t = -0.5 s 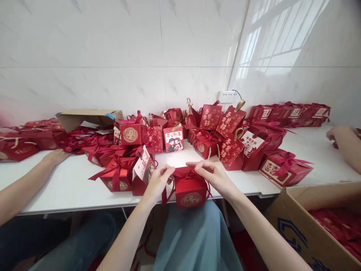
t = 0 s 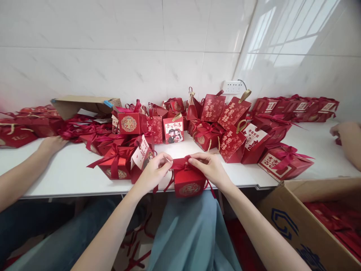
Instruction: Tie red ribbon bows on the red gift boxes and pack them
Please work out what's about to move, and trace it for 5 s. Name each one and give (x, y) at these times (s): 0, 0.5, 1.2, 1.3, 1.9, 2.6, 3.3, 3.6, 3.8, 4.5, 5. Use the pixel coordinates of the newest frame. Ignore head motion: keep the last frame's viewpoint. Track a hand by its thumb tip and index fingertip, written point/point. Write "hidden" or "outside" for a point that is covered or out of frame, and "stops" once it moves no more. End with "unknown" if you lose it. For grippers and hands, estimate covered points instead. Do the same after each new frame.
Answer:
left hand: (173, 163)/(172, 164) (182, 164)/(179, 162) (185, 159)/(185, 159) (183, 159)/(183, 160) (180, 157)/(181, 164) (179, 156)/(179, 166) (178, 157)/(177, 164) (178, 157)/(177, 162) (179, 156)/(177, 163) (178, 159)/(183, 152) (181, 158)/(186, 157)
right hand: (188, 161)/(186, 162) (193, 154)/(191, 158) (192, 154)/(195, 161) (192, 157)/(196, 165) (189, 158)/(188, 161) (191, 162)/(189, 163) (185, 164)/(189, 167) (186, 162)/(188, 160) (185, 162)/(185, 165) (185, 163)/(184, 168) (187, 164)/(185, 157)

